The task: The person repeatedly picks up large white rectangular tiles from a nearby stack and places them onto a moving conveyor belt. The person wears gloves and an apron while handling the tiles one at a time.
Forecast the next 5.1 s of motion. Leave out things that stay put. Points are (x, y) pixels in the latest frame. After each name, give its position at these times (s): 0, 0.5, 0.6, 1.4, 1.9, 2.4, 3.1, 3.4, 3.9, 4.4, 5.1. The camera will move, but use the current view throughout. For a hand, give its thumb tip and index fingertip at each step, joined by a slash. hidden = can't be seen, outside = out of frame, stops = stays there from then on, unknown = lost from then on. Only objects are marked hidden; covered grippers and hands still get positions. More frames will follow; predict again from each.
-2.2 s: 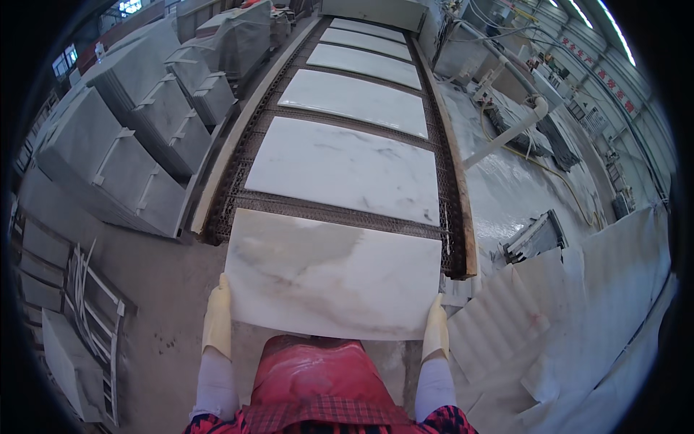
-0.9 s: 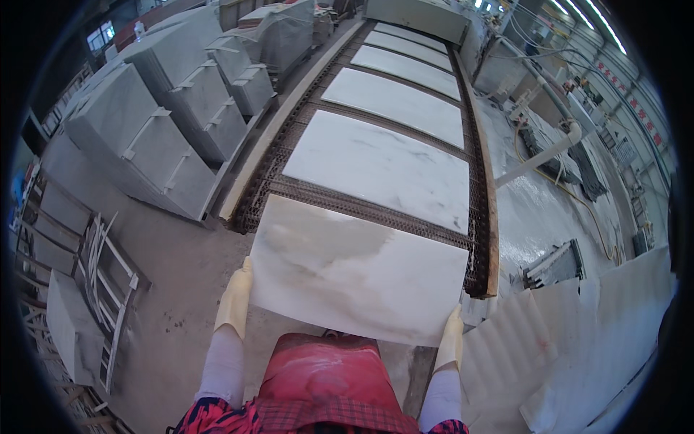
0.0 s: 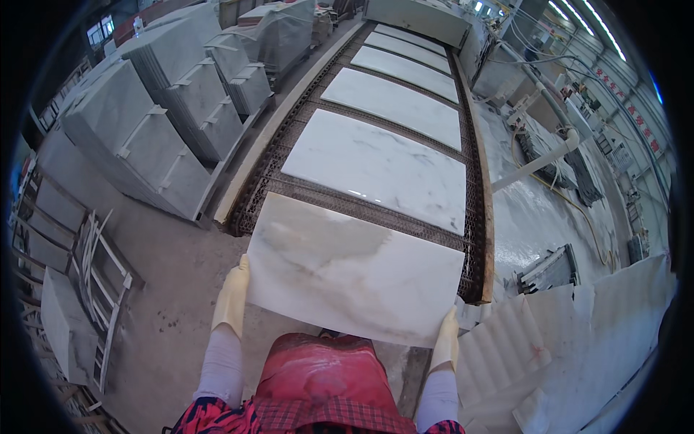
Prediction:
white marble tile with beige veins: (354, 269) (351, 266) (349, 265) (352, 257) (351, 254) (353, 250) (357, 243) (357, 244) (359, 242) (356, 242) (364, 235)
yellow rubber glove: (446, 341) (452, 341) (454, 343) (445, 356) (441, 353) (456, 351) (459, 343) (456, 343) (448, 344) (448, 350) (326, 313)
left hand: (244, 255)/(241, 272) (248, 251)/(246, 268) (247, 251)/(246, 268) (250, 247)/(247, 260) (242, 264)/(249, 273) (251, 258)/(256, 279) (256, 252)/(248, 264) (256, 251)/(251, 260) (249, 245)/(243, 256) (247, 246)/(238, 248) (284, 230)/(291, 236)
right hand: (454, 305)/(444, 316) (456, 304)/(447, 309) (457, 309)/(445, 314) (452, 320)/(439, 323) (450, 316)/(438, 318) (461, 311)/(447, 313) (466, 304)/(450, 306) (463, 306)/(449, 307) (459, 306)/(447, 306) (457, 311)/(455, 316) (272, 275)/(270, 245)

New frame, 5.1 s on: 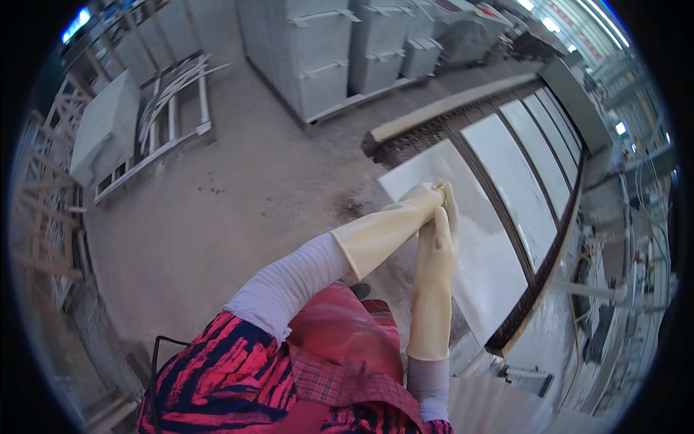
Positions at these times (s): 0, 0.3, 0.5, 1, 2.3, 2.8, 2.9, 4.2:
yellow rubber glove: (436, 271) (392, 242) (334, 200) (214, 157) (252, 196) (267, 216) (264, 216) (282, 205)
left hand: (446, 187)/(438, 196) (384, 144)/(380, 155) (316, 108)/(314, 122) (235, 154)/(243, 151) (240, 154)/(234, 156) (266, 178)/(255, 172) (269, 182)/(256, 173) (286, 186)/(285, 175)
right hand: (446, 211)/(447, 190) (351, 213)/(367, 175) (300, 282)/(297, 274) (165, 361)/(147, 338) (243, 414)/(233, 403) (245, 410)/(245, 395) (243, 408)/(246, 393) (264, 417)/(253, 426)

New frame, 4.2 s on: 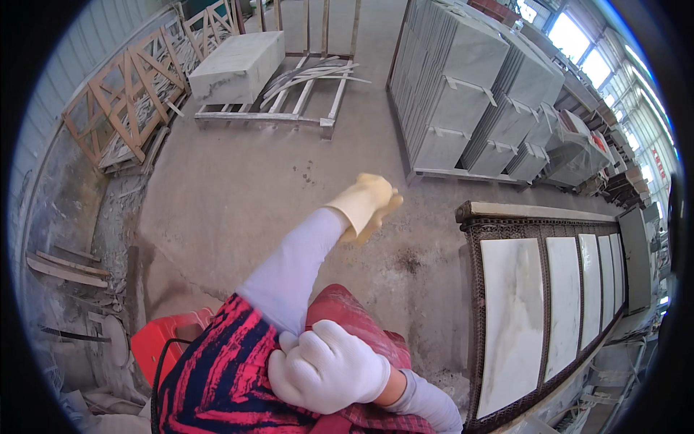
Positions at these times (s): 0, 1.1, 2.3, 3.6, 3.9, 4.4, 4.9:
yellow rubber glove: (380, 217) (364, 194) (411, 212) (379, 251) (392, 249) (433, 271) (370, 265)
left hand: (393, 204)/(395, 196) (371, 152)/(363, 153) (394, 168)/(401, 182) (338, 228)/(346, 237) (349, 239)/(340, 229) (396, 279)/(393, 281) (385, 290)/(379, 286)
right hand: (292, 352)/(281, 351) (286, 332)/(297, 328) (430, 269)/(432, 270) (421, 244)/(423, 236) (434, 235)/(434, 231) (408, 244)/(404, 241) (388, 271)/(380, 265)

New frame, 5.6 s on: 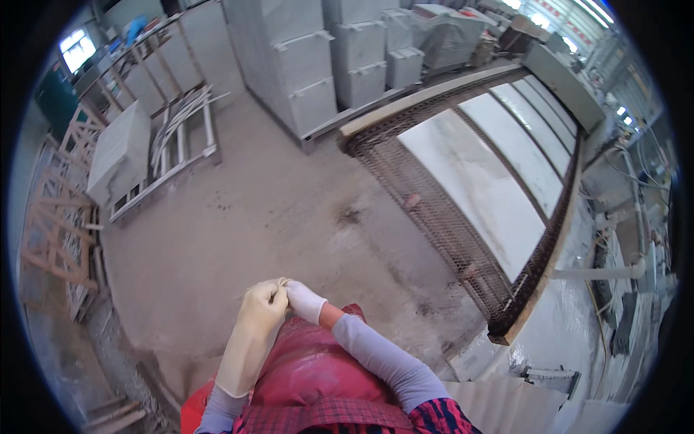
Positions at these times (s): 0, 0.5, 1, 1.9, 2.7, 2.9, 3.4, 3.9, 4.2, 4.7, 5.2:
white marble tile with dark grey veins: hidden hidden hidden (117, 184) (117, 184) (117, 184) (117, 184) (117, 186) (115, 188) (108, 200) (94, 196)
yellow rubber glove: (282, 285) (285, 233) (188, 220) (133, 203) (143, 175) (159, 177) (138, 169) (137, 167) (131, 166) (112, 182) (89, 206)
left hand: (282, 289)/(278, 300) (289, 298)/(277, 301) (213, 284)/(206, 291) (130, 210)/(126, 217) (95, 195)/(98, 195) (94, 198)/(98, 198) (90, 214)/(94, 215) (92, 203)/(94, 210) (91, 198)/(94, 204) (88, 217)/(91, 217) (83, 187)/(86, 186)
right hand: (274, 286)/(266, 287) (252, 191)/(253, 184) (178, 194)/(165, 183) (110, 193)/(110, 199) (128, 175)/(134, 177) (146, 177)/(155, 179) (131, 171)/(139, 167) (135, 162)/(142, 159) (132, 164)/(134, 163) (119, 171)/(120, 177) (94, 195)/(95, 203)

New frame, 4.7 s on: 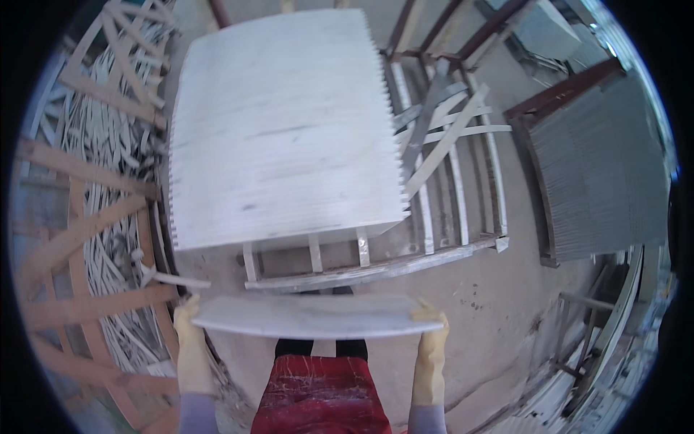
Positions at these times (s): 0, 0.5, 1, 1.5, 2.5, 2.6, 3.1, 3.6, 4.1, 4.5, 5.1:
white marble tile with dark grey veins: (314, 318) (391, 408) (486, 430) (537, 424) (574, 407) (577, 406) (584, 400) (591, 391) (587, 381) (583, 375) (578, 374)
yellow rubber glove: (430, 358) outside outside outside outside outside (572, 432) (576, 422) (576, 410) (574, 405) (559, 429)
left hand: (195, 309)/(197, 296) (244, 341)/(246, 325) (507, 354)/(503, 341) (583, 351)/(580, 351) (599, 359)/(598, 359) (600, 360)/(599, 360) (605, 366)/(604, 366) (617, 359)/(611, 361) (616, 344)/(611, 342) (591, 363)/(589, 359) (586, 364)/(578, 364)
right hand: (431, 312)/(421, 321) outside outside outside outside outside (578, 426)/(575, 427) (581, 413)/(582, 412) (584, 400)/(586, 395) (582, 394)/(583, 391) (565, 414)/(559, 416)

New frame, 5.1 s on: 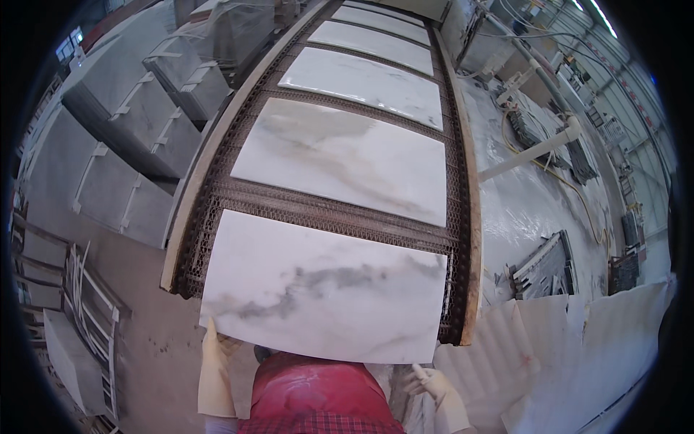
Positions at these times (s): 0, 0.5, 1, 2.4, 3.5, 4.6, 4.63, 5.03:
white marble tile with dark grey veins: (325, 288) (323, 278) (329, 256) hidden hidden hidden hidden hidden
yellow rubber glove: (442, 396) (418, 387) (424, 364) (168, 357) (108, 376) (88, 372) stops
left hand: (209, 316)/(223, 318) (210, 304)/(223, 307) (224, 345)/(238, 350) outside outside (92, 414)/(97, 418) stops
right hand: (419, 360)/(409, 372) (420, 343)/(405, 341) (421, 327)/(402, 330) (160, 369)/(168, 370) (107, 382)/(113, 383) (87, 368)/(90, 363) stops

